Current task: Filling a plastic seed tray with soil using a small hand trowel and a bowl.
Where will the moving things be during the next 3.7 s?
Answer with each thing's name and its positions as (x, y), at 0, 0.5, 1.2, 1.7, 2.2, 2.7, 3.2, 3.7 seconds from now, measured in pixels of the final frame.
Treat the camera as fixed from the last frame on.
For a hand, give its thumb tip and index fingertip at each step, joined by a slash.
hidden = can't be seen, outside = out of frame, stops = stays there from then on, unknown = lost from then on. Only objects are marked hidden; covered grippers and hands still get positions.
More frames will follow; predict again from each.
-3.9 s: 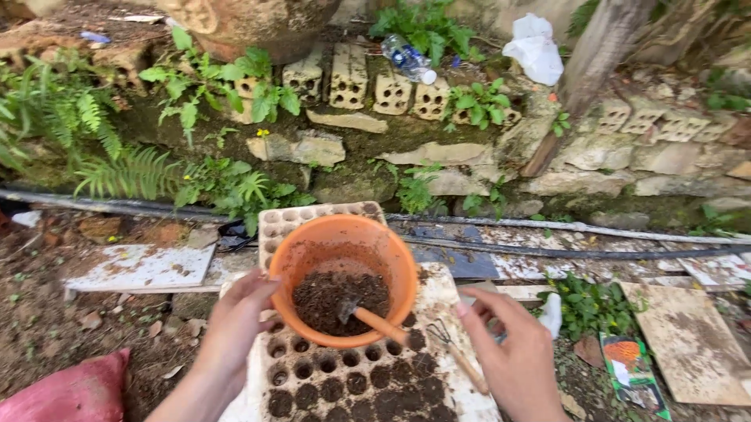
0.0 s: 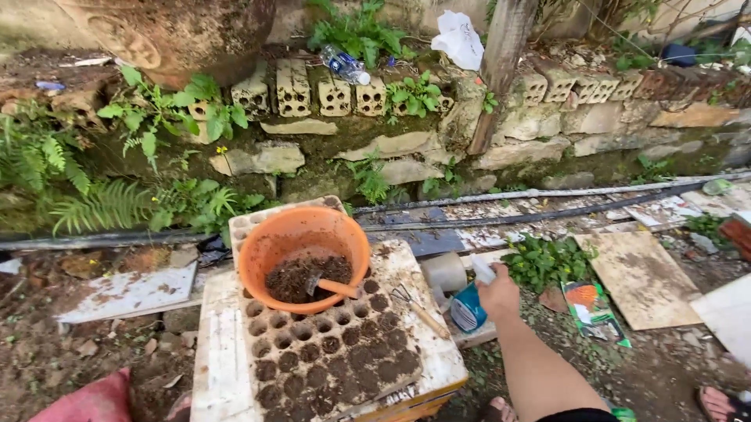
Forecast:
small hand rake with wooden handle: (419, 311) (419, 311) (419, 311) (404, 302) (386, 299) (342, 314) (340, 317) (342, 309)
right hand: (480, 280)/(494, 266) (490, 273)/(515, 260) (448, 301)/(453, 279) (407, 310)/(409, 305) (384, 293)/(389, 289) (338, 318)/(335, 323) (337, 319)/(335, 328) (340, 312)/(334, 317)

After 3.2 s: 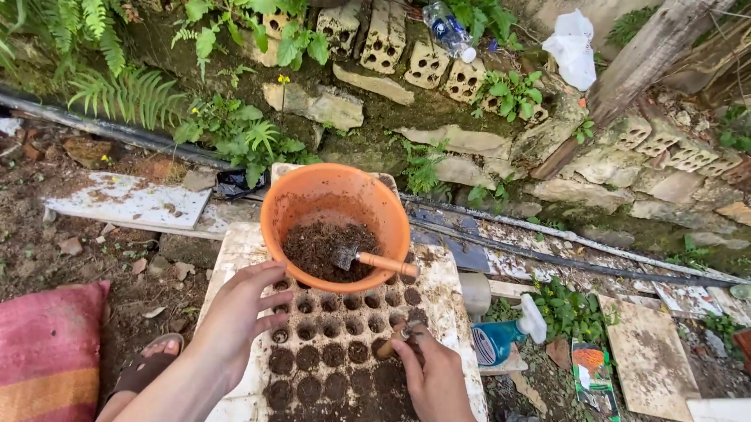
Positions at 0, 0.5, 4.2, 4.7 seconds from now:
small hand rake with wooden handle: (397, 340) (400, 331) (403, 340) (441, 316)
right hand: (395, 343)/(386, 350) (400, 336)/(387, 336) (402, 346)/(394, 345) (446, 325)/(431, 320)

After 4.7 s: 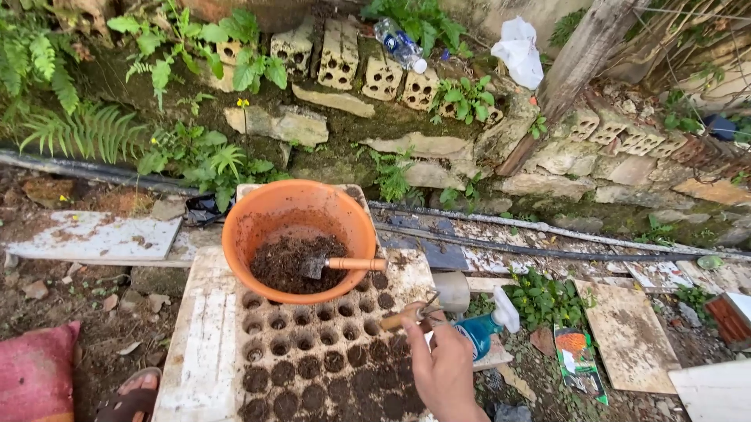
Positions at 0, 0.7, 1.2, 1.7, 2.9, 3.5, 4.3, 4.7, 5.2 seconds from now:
small hand rake with wooden handle: (408, 315) (391, 337) (389, 328) (393, 322) (388, 331) (388, 335) (386, 332) (382, 338) (379, 336)
right hand: (409, 322)/(396, 319) (390, 338)/(381, 341) (382, 336)/(377, 328) (390, 330)/(386, 323) (383, 335)/(374, 337) (386, 336)/(383, 347) (384, 337)/(374, 342) (377, 348)/(376, 340) (378, 341)/(373, 340)

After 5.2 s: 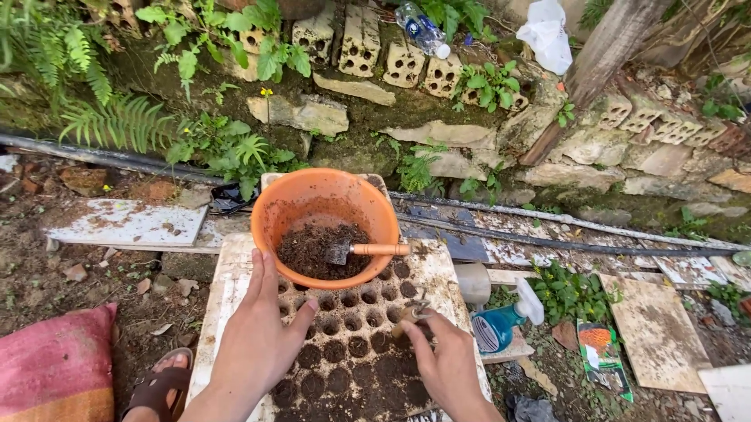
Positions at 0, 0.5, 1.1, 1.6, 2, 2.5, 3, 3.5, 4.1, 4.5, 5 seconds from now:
small hand rake with wooden handle: (408, 320) (369, 343) (371, 332) (368, 327) (369, 334) (369, 331) (373, 328) (366, 330) (363, 334) (371, 322) (372, 320)
right hand: (407, 324)/(402, 324) (366, 353)/(360, 348) (366, 340)/(364, 333) (364, 338)/(362, 335) (359, 346)/(361, 336) (364, 341)/(360, 337) (366, 340)/(363, 340) (359, 339)/(359, 321) (358, 343)/(354, 332) (365, 333)/(366, 324) (363, 331)/(360, 325)

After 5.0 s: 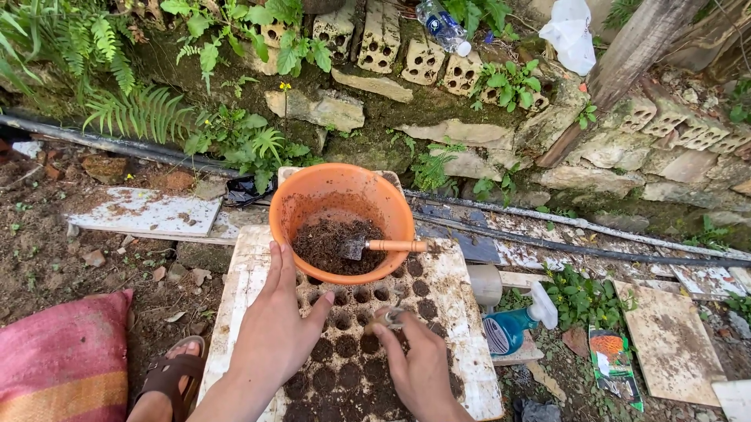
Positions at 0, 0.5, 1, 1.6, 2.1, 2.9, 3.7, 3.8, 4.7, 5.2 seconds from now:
small hand rake with wooden handle: (386, 318) (384, 327) (386, 327) (381, 314) (382, 315) (361, 331) (351, 336) (358, 322) stops
right hand: (378, 329)/(374, 322) (375, 339)/(374, 339) (379, 337)/(374, 341) (377, 324)/(376, 328) (371, 322)/(382, 326) (346, 344)/(351, 332) (347, 345)/(351, 340) (351, 329)/(350, 321) (343, 340)/(351, 341) (351, 330)/(358, 332)

